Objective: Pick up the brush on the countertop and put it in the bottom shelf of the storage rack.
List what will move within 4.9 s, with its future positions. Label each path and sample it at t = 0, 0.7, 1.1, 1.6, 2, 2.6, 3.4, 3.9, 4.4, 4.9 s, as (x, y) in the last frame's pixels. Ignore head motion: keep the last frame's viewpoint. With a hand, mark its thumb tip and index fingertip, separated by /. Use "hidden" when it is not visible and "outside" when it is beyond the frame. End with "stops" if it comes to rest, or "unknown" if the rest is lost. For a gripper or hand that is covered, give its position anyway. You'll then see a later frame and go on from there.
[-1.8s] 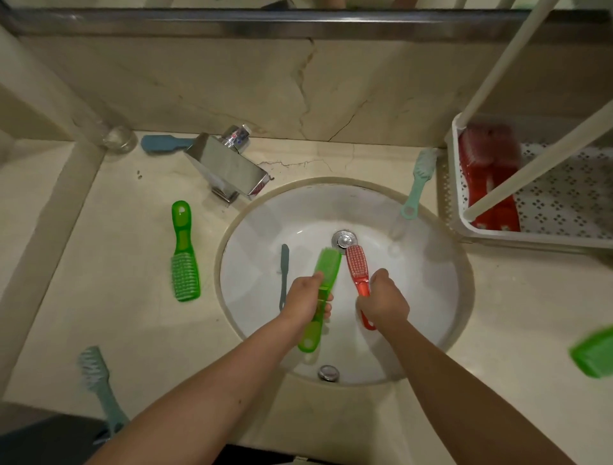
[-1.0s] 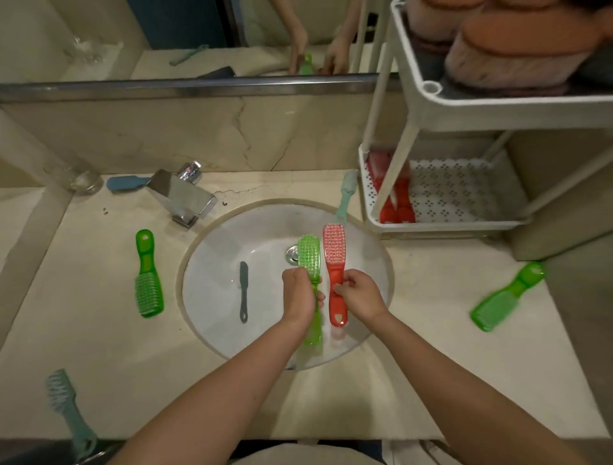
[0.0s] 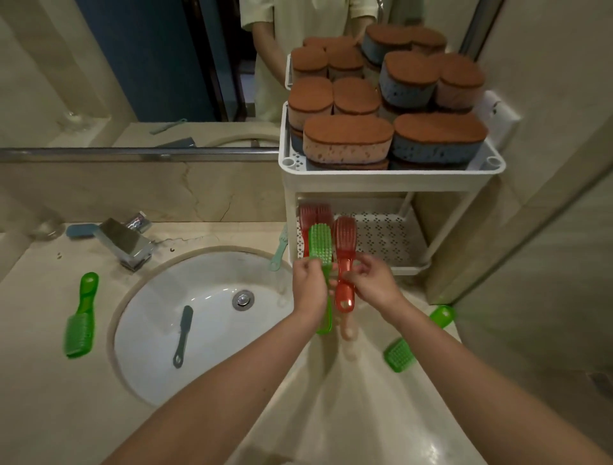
green scrub brush: (324, 276) (321, 251) (322, 254) (336, 252) (353, 221) (319, 229) (310, 234) stops
red scrub brush: (345, 264) (345, 241) (343, 241) stops
left hand: (314, 262)/(320, 260) (315, 235)/(323, 238) (316, 237)/(321, 239) (329, 237)/(337, 235) (342, 235)/(343, 217) (316, 254)/(330, 235) (316, 274)/(310, 244) (308, 287)/(308, 251) (219, 316)/(228, 292) (92, 341)/(100, 317)
right hand: (345, 276)/(344, 261) (344, 244)/(342, 244) (343, 235)/(342, 232) (359, 208)/(351, 233) (378, 205)/(352, 227) (329, 232)/(330, 232) (318, 252)/(318, 257) (332, 257)/(322, 251) (252, 293)/(237, 290) (142, 324)/(130, 321)

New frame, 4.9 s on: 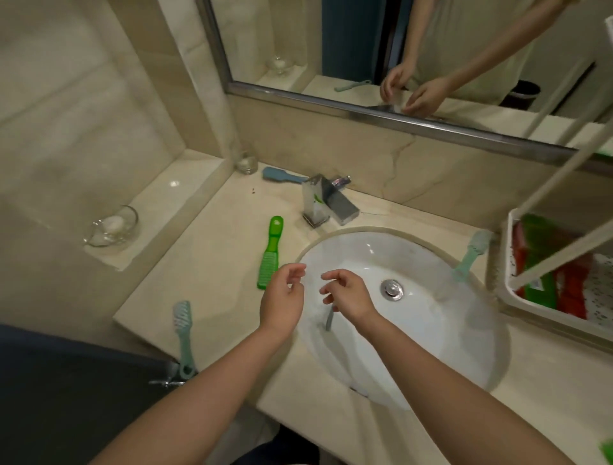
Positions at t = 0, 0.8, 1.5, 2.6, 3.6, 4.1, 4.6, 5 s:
green scrub brush: (271, 252) (284, 261) (344, 279) (599, 412) outside (612, 334) (586, 274) (572, 272)
green scrub brush: (607, 451) (607, 451) (607, 451) outside outside outside outside (603, 286)
left hand: (294, 287)/(305, 268) (274, 274)/(277, 260) (336, 289)/(334, 288) (595, 410)/(594, 427) outside (597, 334)/outside (584, 274)/(581, 274) (573, 262)/(567, 265)
right hand: (336, 288)/(323, 280) (288, 281)/(278, 274) (348, 292)/(341, 293) outside outside outside outside outside/(605, 274)

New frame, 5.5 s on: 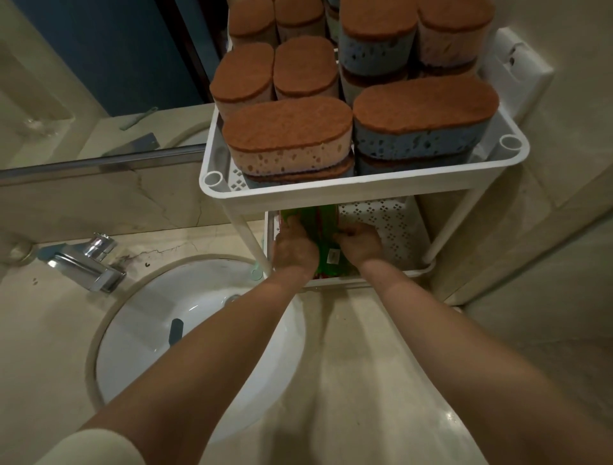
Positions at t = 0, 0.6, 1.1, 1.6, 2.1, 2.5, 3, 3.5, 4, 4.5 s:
left hand: (306, 230)/(302, 217) (301, 234)/(312, 223) (309, 238)/(311, 213) (301, 248)/(306, 212) (295, 285)/(308, 246) (235, 337)/(248, 304) (105, 408)/(102, 379) outside outside outside
right hand: (332, 232)/(329, 231) (343, 232)/(340, 228) (336, 234)/(333, 233) (337, 236)/(336, 237) (340, 257)/(336, 245) (280, 311)/(271, 301) (166, 362)/(149, 356) (24, 427)/(1, 429) outside outside

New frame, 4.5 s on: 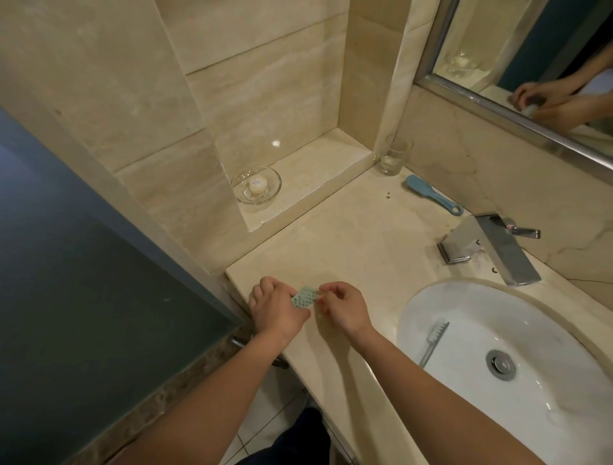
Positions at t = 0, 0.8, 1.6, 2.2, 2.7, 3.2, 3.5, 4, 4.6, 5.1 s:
mint green brush: (295, 303) (381, 225) (376, 219) (383, 210) (452, 261) (582, 408) outside outside outside outside
blue-gray brush: (433, 195) (433, 195) (430, 197) (430, 191) (519, 285) outside outside outside outside outside
left hand: (305, 307)/(296, 293) (397, 212)/(392, 218) (390, 201)/(388, 205) (399, 190)/(395, 197) (482, 245)/(476, 251) outside outside outside outside outside
right hand: (325, 298)/(319, 292) (437, 204)/(432, 195) (414, 197)/(417, 178) (423, 175)/(419, 174) (527, 251)/(532, 262) outside outside outside outside outside

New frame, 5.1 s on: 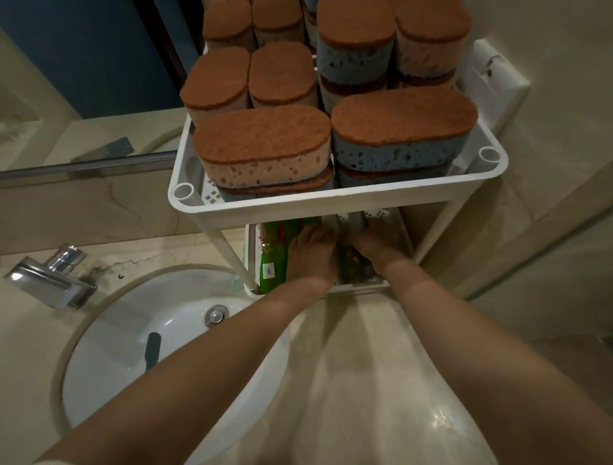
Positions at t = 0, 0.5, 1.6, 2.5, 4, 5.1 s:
blue-gray brush: (362, 247) (367, 252) (349, 251) stops
blue-gray brush: (152, 353) (152, 353) (152, 353) (152, 353) (174, 333) (164, 326)
mint green brush: (238, 283) (238, 283) (238, 283) (238, 283) (238, 283) (160, 336)
left hand: (329, 250)/(340, 228) (339, 259)/(343, 242) (220, 354)/(239, 344) (112, 377)/(121, 368) (156, 302)/(164, 315) (155, 318)/(158, 315)
right hand: (343, 238)/(350, 236) (357, 226)/(347, 228) (266, 321)/(254, 319) (135, 377)/(150, 364) (223, 281)/(224, 285) (175, 358)/(168, 362)

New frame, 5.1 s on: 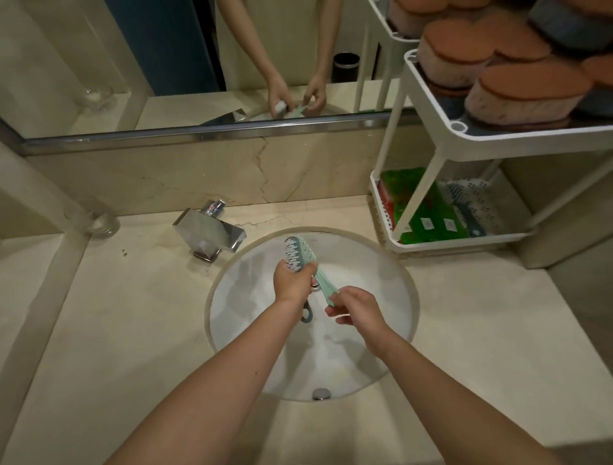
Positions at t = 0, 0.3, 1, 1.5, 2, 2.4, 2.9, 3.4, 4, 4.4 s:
blue-gray brush: (299, 278) (343, 296) (452, 276) (456, 230) (449, 221) (467, 212) (478, 206) (477, 213) (480, 206) (478, 208)
mint green brush: (322, 278) (371, 296) (493, 268) (490, 222) (471, 208) (481, 208) (481, 215) (480, 222) (489, 207) (494, 205)
left hand: (312, 264)/(306, 264) (368, 288)/(362, 281) (482, 265)/(476, 261) (470, 224)/(454, 210) (460, 212)/(451, 204) (471, 195)/(467, 191) (485, 169)/(498, 180) (474, 169)/(492, 182) (485, 172)/(497, 195) (487, 173)/(489, 197)
right hand: (334, 298)/(330, 301) (371, 271)/(361, 275) (504, 241)/(494, 241) (502, 209)/(491, 196) (476, 189)/(464, 189) (496, 182)/(479, 188) (492, 191)/(481, 185) (488, 196)/(482, 189) (505, 193)/(488, 198) (513, 179)/(491, 184)

